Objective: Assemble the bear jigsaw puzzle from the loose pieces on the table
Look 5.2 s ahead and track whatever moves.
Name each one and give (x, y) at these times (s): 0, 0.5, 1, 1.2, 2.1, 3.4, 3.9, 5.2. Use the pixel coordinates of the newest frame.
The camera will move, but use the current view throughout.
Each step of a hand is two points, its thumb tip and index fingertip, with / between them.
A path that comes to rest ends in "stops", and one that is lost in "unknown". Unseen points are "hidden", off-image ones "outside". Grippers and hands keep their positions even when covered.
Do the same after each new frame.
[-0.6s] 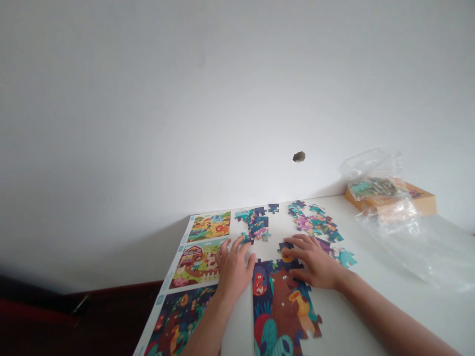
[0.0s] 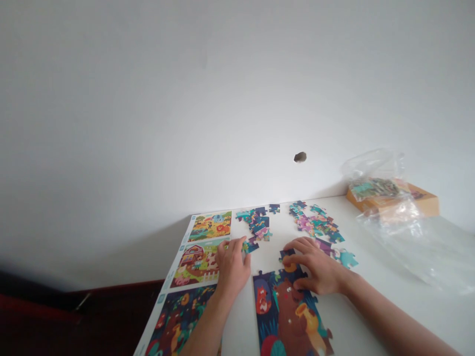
left hand: (244, 255)/(247, 238) (251, 253)/(248, 240) (244, 255)/(253, 249) (252, 259)/(260, 254) (283, 301)/(281, 271) (282, 301)/(282, 273) (282, 300)/(282, 274) (276, 299)/(280, 274)
right hand: (297, 288)/(287, 271) (295, 290)/(283, 262) (295, 289)/(284, 265) (295, 290)/(285, 266) (315, 237)/(314, 229) (316, 239)/(309, 231) (312, 240)/(305, 231) (317, 243)/(316, 237)

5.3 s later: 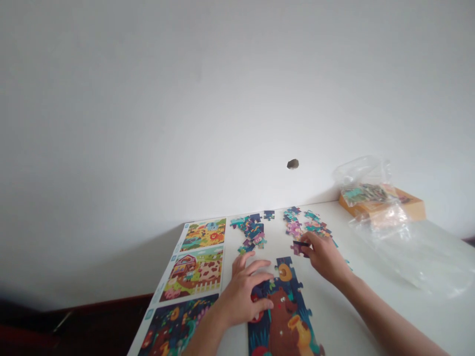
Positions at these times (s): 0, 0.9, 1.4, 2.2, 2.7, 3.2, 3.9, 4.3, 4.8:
purple puzzle piece: (301, 247) (271, 270) (271, 275) (269, 277) (269, 277) (269, 279) (275, 269) (279, 258) (286, 237)
left hand: (271, 309)/(275, 278) (265, 275)/(266, 255) (271, 291)/(267, 262) (262, 278)/(266, 266) (258, 279)/(267, 267) (260, 278)/(270, 269) (259, 268)/(266, 261) (263, 279)/(262, 249) (250, 266)/(255, 260)
right hand: (305, 247)/(302, 245) (280, 267)/(280, 264) (280, 272)/(278, 265) (278, 275)/(277, 269) (314, 243)/(314, 234) (288, 288)/(268, 267) (286, 278)/(276, 260) (286, 266)/(280, 250) (292, 245)/(292, 225)

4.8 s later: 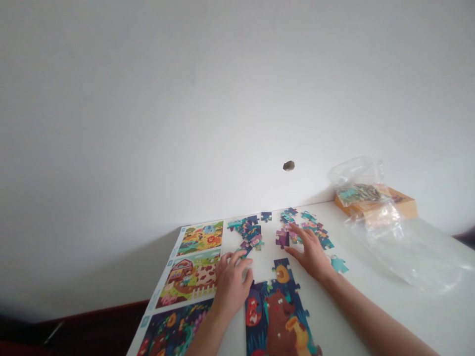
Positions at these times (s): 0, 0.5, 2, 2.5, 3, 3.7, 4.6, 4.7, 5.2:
purple puzzle piece: (283, 238) (280, 241) (272, 236) stops
navy puzzle piece with orange and teal pattern: (321, 234) (321, 234) (312, 230) (296, 233) (271, 273) (261, 274) (258, 261) (258, 262) (264, 271)
left hand: (247, 269)/(252, 263) (247, 276)/(259, 266) (266, 299)/(274, 283) (265, 294)/(272, 269) (266, 288)/(263, 265) (266, 285)/(256, 278) (255, 269)/(251, 273) (255, 269)/(251, 273) (255, 270)/(253, 280)
right hand: (289, 247)/(289, 226) (286, 252)/(280, 242) (313, 236)/(313, 227) (297, 240)/(299, 223) (279, 280)/(269, 257) (274, 279)/(272, 277) (306, 262)/(308, 266) (303, 260)/(304, 259) (278, 278)/(271, 264)

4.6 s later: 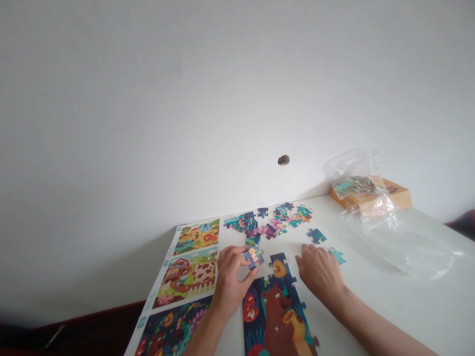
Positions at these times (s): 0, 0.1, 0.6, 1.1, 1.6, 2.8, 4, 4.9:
partly assembled bear puzzle: (276, 315) (276, 315) (276, 315) (276, 315) (276, 315) (267, 308) stops
navy puzzle piece with orange and teal pattern: (254, 257) (254, 258) (260, 266) (295, 236) hidden (299, 234) hidden hidden
left hand: (252, 265)/(248, 269) (252, 265)/(248, 269) (253, 266)/(250, 275) (254, 273)/(256, 255) (261, 284)/(261, 263) (255, 277)/(260, 272) (260, 270)/(257, 246) (268, 259)/(264, 237)
right hand: (303, 256)/(306, 259) (300, 254)/(301, 253) (275, 273)/(268, 259) (297, 237)/(296, 230) (287, 248)/(283, 235) (281, 277)/(272, 258) (280, 255)/(272, 240) (274, 256)/(270, 234)

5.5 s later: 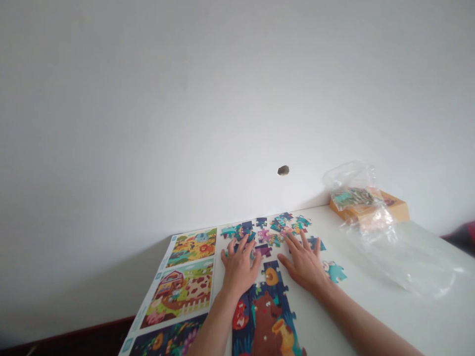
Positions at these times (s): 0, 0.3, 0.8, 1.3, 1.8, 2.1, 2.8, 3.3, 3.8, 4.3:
pink flower puzzle piece: (264, 235) (264, 235) (264, 235) (264, 235) (264, 235) (264, 235) (267, 239) (262, 238) (260, 238) (254, 240)
left hand: (255, 254)/(257, 242) (253, 254)/(251, 239) (254, 257)/(264, 245) (244, 250)/(243, 238) (247, 253)/(251, 248) (263, 260)/(267, 248) (250, 262)/(268, 243) (252, 260)/(266, 246) (255, 257)/(265, 247) (269, 264)/(273, 252)
right hand: (280, 254)/(283, 236) (278, 261)/(278, 242) (274, 270)/(268, 249) (277, 262)/(276, 246) (278, 263)/(277, 247) (278, 262)/(278, 241) (274, 268)/(274, 246) (277, 266)/(274, 248) (296, 250)/(291, 238) (288, 254)/(289, 239)

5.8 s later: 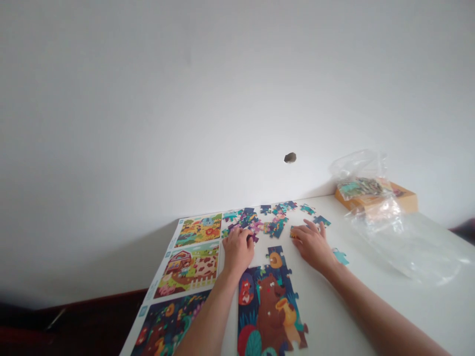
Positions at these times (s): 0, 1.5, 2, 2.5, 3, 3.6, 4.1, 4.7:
partly assembled bear puzzle: (268, 304) (268, 304) (266, 295) (261, 286) stops
brown, orange and teal puzzle piece: (296, 233) (302, 253) (298, 250) (287, 302) (285, 303) (288, 304) (287, 310) (286, 315)
left hand: (249, 240)/(252, 236) (249, 259)/(252, 244) (268, 313)/(273, 267) (259, 301)/(268, 263) (259, 307)/(273, 271) (262, 311)/(274, 273) (261, 311)/(273, 274) (265, 329)/(279, 322)
right hand: (297, 239)/(290, 233) (305, 263)/(296, 247) (300, 257)/(296, 244) (283, 285)/(280, 282) (279, 313)/(278, 288) (293, 325)/(282, 309) (297, 336)/(285, 320) (298, 338)/(284, 320)

